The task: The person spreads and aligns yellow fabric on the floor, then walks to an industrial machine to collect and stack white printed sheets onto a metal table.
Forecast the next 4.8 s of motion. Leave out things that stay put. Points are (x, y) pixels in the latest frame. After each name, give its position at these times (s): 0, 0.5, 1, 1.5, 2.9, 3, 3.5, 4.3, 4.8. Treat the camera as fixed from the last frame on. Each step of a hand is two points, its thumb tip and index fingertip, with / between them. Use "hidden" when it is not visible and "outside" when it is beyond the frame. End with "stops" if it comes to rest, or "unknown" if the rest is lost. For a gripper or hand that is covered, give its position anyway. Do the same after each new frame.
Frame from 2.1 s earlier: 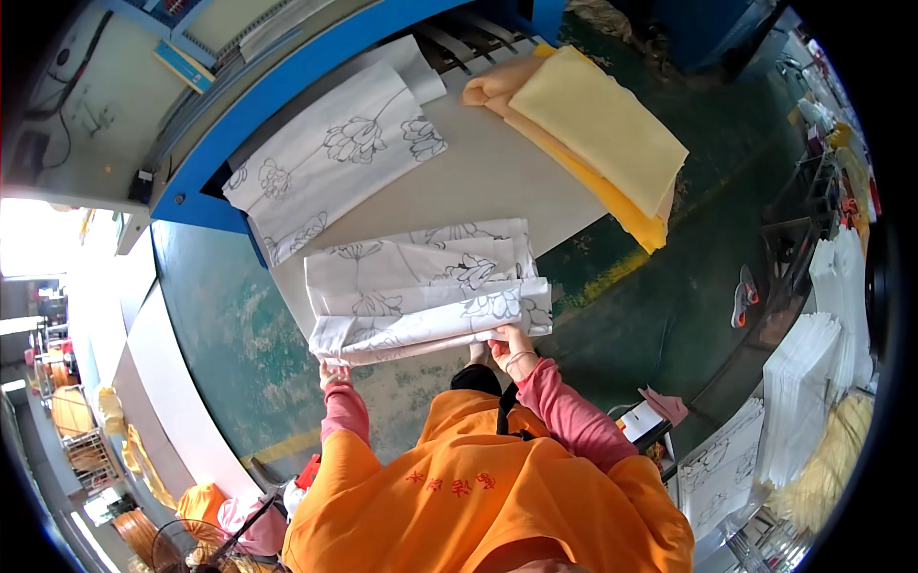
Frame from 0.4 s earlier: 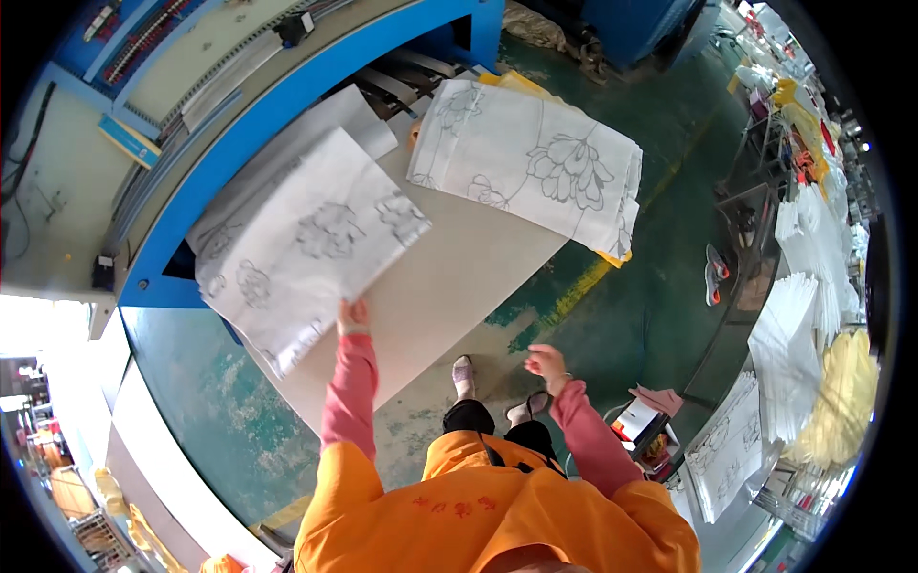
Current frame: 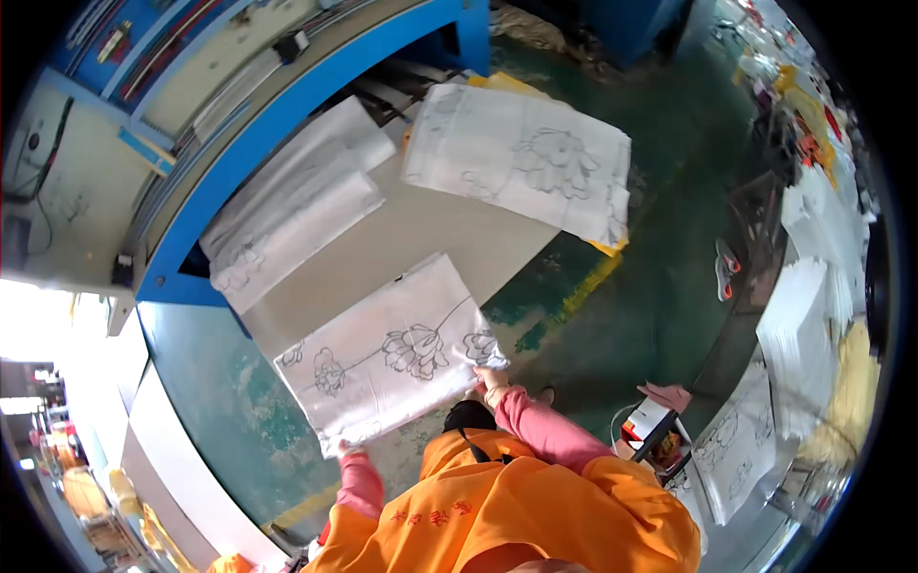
white floral sheet: (387, 352) (668, 377) (746, 456) (742, 440) (742, 440) (742, 440) (742, 440) hidden hidden
white floral sheet: (297, 241) (297, 241) (297, 241) (297, 241) (326, 276) (350, 313) (524, 390) (740, 447) (744, 443)
left hand: (342, 432)/(346, 428) (503, 310)/(500, 296) (717, 448)/(711, 451) (593, 387)/(591, 388) (355, 322)/(360, 324) (376, 362)/(380, 367) (345, 397)/(339, 385) (690, 439)/(698, 435) (453, 357)/(452, 357)
right hand: (475, 368)/(478, 374) (705, 412)/(703, 407) (730, 522)/(728, 533) (705, 420)/(723, 414) (468, 366)/(472, 355) (448, 359)/(451, 355) (571, 393)/(572, 389) (717, 504)/(717, 515) (664, 409)/(675, 395)

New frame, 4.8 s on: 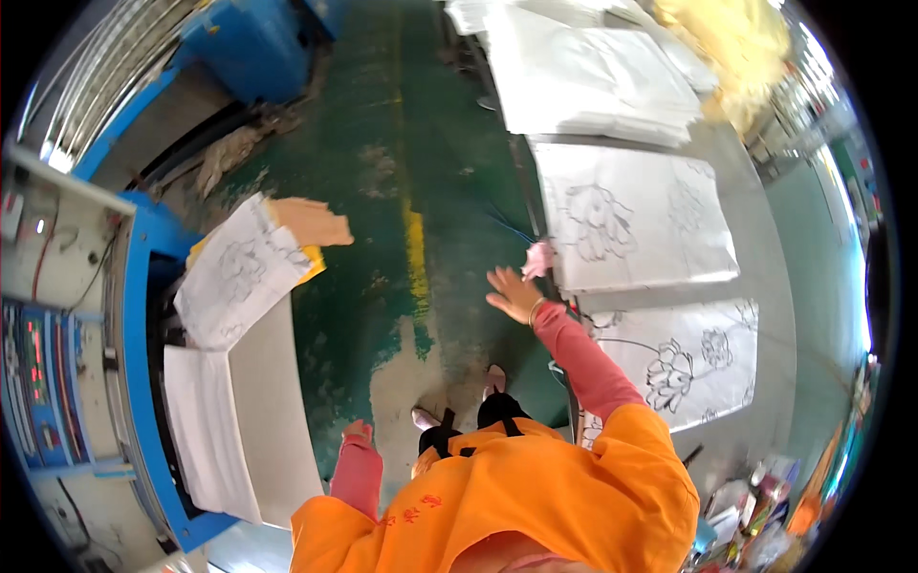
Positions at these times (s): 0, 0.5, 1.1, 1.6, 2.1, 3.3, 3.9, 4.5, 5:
plain white sheet: (208, 430) (208, 430) (226, 433) (302, 463) (442, 447) (688, 376) (659, 364) stops
left hand: (357, 420)/(358, 421) (277, 448)/(280, 444) (259, 452)/(262, 449) (348, 533)/(348, 526) (274, 475)/(266, 466) (595, 430)/(595, 426) (464, 422)/(466, 422) (312, 451)/(312, 450) (237, 449)/(241, 443)
right hand: (493, 304)/(497, 280) (477, 404)/(479, 395) (386, 411)/(388, 402) (355, 438)/(359, 436) (543, 413)/(536, 402) (740, 399)/(750, 402) (544, 441)/(549, 416) (476, 434)/(477, 423) (453, 446)/(455, 435)

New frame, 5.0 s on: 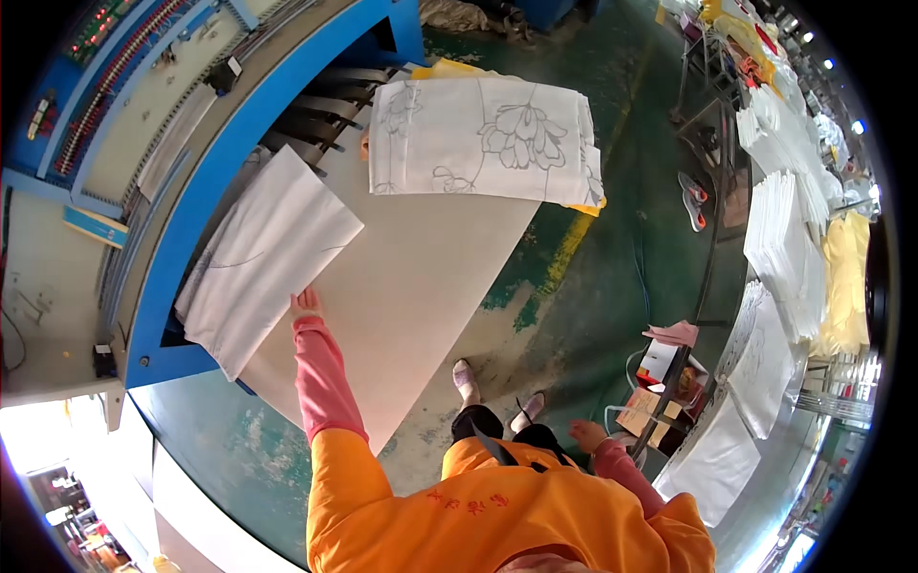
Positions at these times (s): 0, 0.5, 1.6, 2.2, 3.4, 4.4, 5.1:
white sheet with blue grass print: (273, 258) (334, 321) (799, 336) (762, 361) (762, 361) (762, 361) hidden
white floral sheet: hidden (248, 255) (248, 255) (248, 255) (284, 274) (467, 353) (791, 358)
left hand: (289, 296)/(296, 290) (368, 372)/(371, 370) (748, 312)/(749, 299) (663, 342)/(657, 347) (310, 306)/(318, 300) (335, 439)/(336, 432) (750, 349)/(748, 346)
right hand: (571, 433)/(572, 424) (467, 360)/(468, 353) (813, 423)/(815, 421) (747, 390)/(754, 392) (593, 363)/(591, 353) (538, 361)/(536, 360) (796, 430)/(798, 430)

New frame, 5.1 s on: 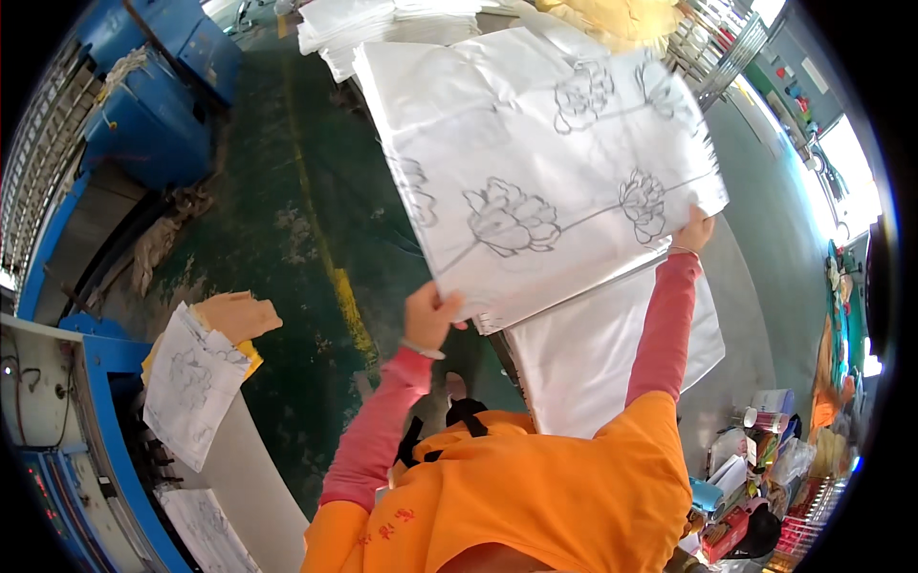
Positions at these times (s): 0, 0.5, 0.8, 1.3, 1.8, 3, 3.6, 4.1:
white floral sheet: (559, 193) (539, 221) (539, 221) (539, 221) (539, 221) (539, 221) hidden hidden
white floral sheet: (208, 530) (208, 530) (208, 530) (208, 530) (217, 544) (276, 527) (498, 202) (542, 224)
left hand: (459, 296)/(461, 290) (384, 366)/(387, 372) (345, 473)/(347, 470) (289, 547)/(292, 546) (255, 538)/(257, 535) (285, 564)/(280, 564) (375, 343)/(360, 323) (488, 329)/(497, 330)
right hand: (695, 207)/(699, 199) (574, 244)/(586, 226) (408, 322)/(405, 295) (385, 433)/(381, 420) (345, 435)/(342, 426) (306, 457)/(324, 471) (607, 247)/(608, 226) (651, 246)/(651, 251)

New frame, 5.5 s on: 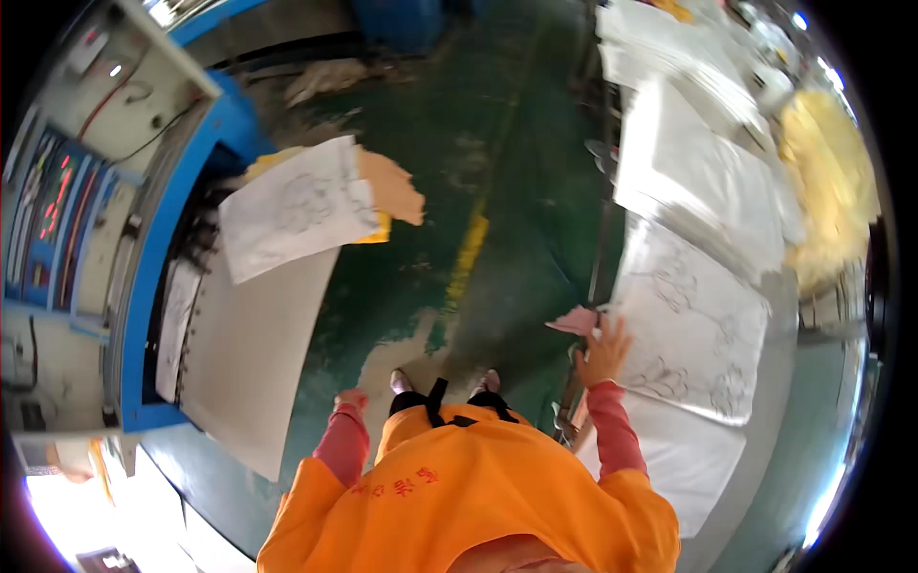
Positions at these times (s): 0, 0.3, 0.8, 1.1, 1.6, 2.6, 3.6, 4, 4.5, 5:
white floral sheet: hidden (157, 352) (157, 352) (157, 352) (157, 352) (157, 379) (483, 285) (712, 407) (734, 353) (721, 338)
left hand: (360, 391)/(363, 392) (370, 402)/(375, 404) (356, 399)/(362, 397) (364, 401)/(368, 401) (282, 388)/(282, 385) (277, 395)/(275, 388) (399, 347)/(403, 352) (551, 303)/(579, 327) (652, 270)/(665, 254) (608, 313)/(609, 304)
right hand: (582, 353)/(592, 331) (538, 361)/(542, 343) (510, 398)/(510, 386) (523, 387)/(522, 376) (511, 389)/(510, 377) (339, 372)/(350, 361) (470, 336)/(467, 330) (735, 481)/(747, 448) (810, 434)/(814, 420) (733, 400)/(729, 402)

